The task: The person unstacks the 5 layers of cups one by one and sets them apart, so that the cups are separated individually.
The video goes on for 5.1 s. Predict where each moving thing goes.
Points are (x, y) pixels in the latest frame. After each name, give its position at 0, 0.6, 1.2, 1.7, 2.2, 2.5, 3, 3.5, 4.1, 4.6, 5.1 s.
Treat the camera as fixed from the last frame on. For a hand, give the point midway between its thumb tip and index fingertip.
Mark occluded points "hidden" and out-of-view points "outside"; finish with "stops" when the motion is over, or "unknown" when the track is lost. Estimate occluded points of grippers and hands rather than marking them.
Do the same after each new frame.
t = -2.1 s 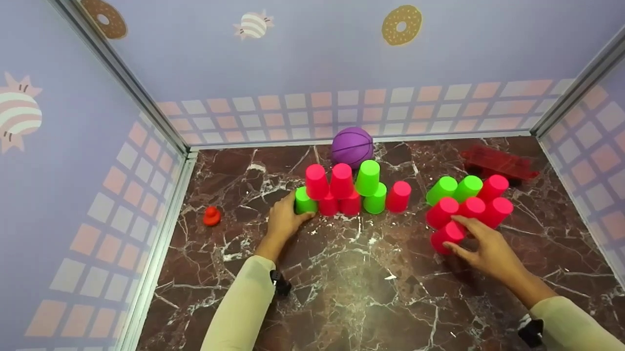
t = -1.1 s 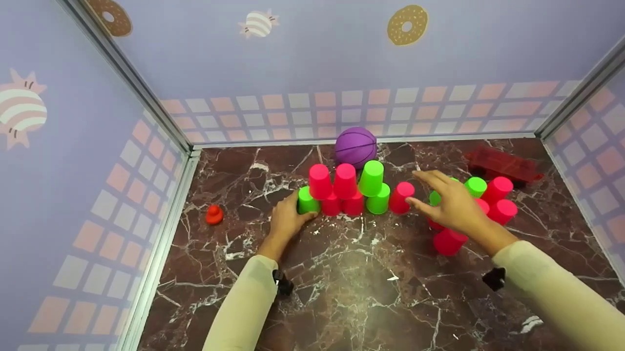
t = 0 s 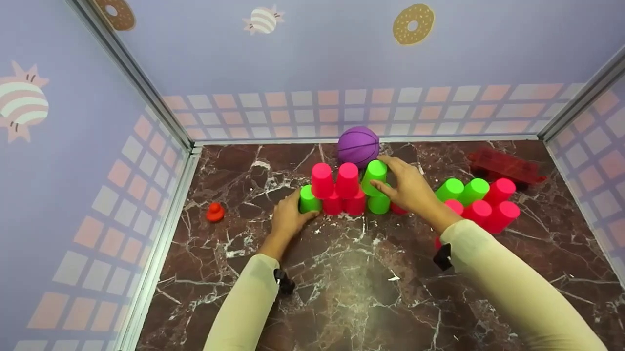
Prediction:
green plastic cup: (374, 177) (392, 176) (439, 186) (484, 205) (498, 222) (493, 234) (489, 240) stops
right hand: (370, 166) (389, 164) (435, 174) (478, 193) (490, 210) (484, 223) (477, 231) (478, 226) (434, 191) (378, 173) (348, 169)

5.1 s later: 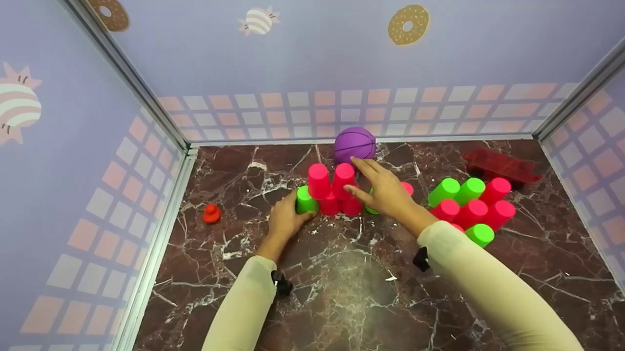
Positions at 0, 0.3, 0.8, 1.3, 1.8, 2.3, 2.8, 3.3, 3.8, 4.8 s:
pink plastic cup: (344, 179) (344, 180) (351, 178) (377, 180) (407, 187) (446, 195) (478, 206) (504, 216) (520, 224) (507, 239)
right hand: (344, 170) (339, 170) (347, 168) (374, 169) (404, 178) (444, 185) (475, 195) (502, 203) (517, 212) (501, 230)

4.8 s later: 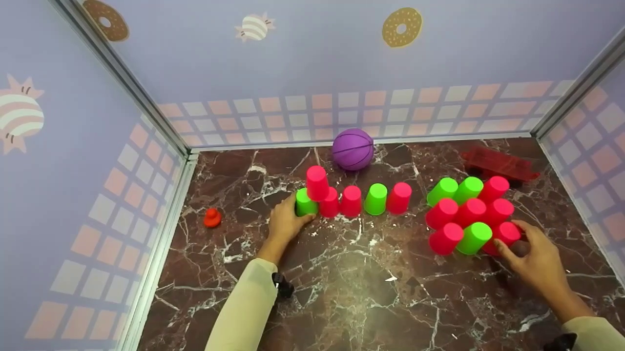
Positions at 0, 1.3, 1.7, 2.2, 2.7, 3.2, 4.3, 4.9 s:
pink plastic cup: (317, 183) (317, 183) (317, 183) (317, 183) (317, 182) (325, 183) (419, 210) (432, 239)
right hand: (500, 228) (464, 194) (403, 178) (336, 174) (310, 171) (318, 174) (418, 200) (432, 230)

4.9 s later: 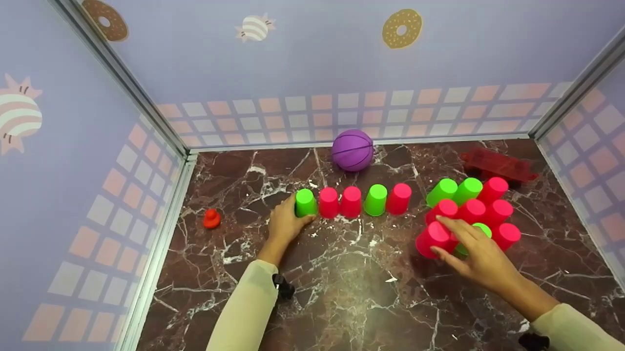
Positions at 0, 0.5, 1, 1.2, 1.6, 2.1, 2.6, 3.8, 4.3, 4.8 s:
pink plastic cup: (432, 240) (443, 259) (449, 265) (449, 266) (440, 267) stops
pink plastic cup: (398, 199) (398, 199) (398, 199) (398, 199) (398, 199) (398, 199) (398, 199) (411, 192) (406, 196) (413, 187)
right hand: (432, 231) (444, 250) (450, 259) (452, 257) (454, 245) (431, 202) (399, 187) (411, 180) (397, 176) (371, 189)

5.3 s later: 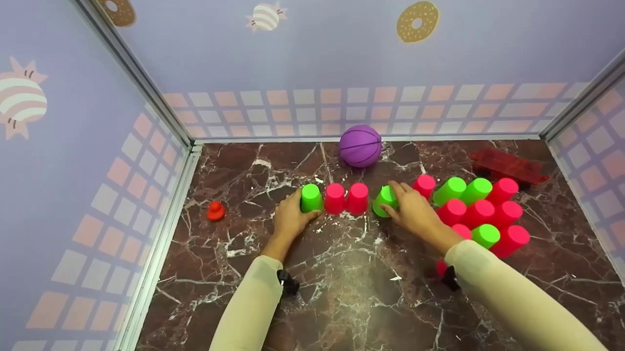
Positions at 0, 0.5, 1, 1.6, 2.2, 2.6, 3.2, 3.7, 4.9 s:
green plastic cup: (385, 201) (417, 212) stops
pink plastic cup: (357, 198) (357, 198) (357, 198) (357, 198) (357, 198) (357, 198) (357, 198) (356, 198) (397, 225)
right hand: (383, 190) (415, 199) (417, 200) (414, 200) (420, 199) (419, 195) (376, 184) (355, 185) (394, 212)

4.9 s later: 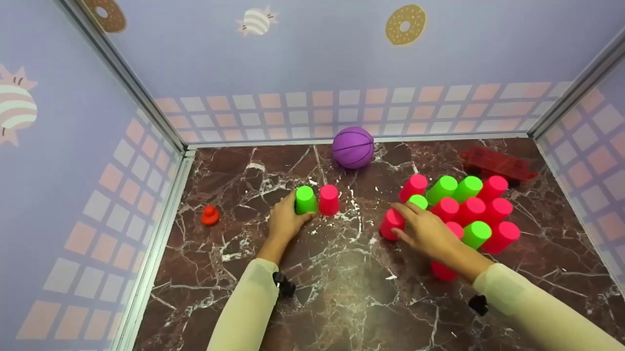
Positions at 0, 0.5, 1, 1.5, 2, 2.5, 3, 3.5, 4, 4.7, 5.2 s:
pink plastic cup: (391, 224) (413, 233) stops
pink plastic cup: (329, 200) (329, 200) (329, 200) (329, 200) (329, 200) (329, 200) (329, 200) (327, 201) (348, 195) (379, 188) (378, 188)
right hand: (388, 212) (411, 222) (415, 224) (414, 223) (410, 217) (388, 197) (343, 185) (322, 192) (343, 184) (378, 175) (378, 175)

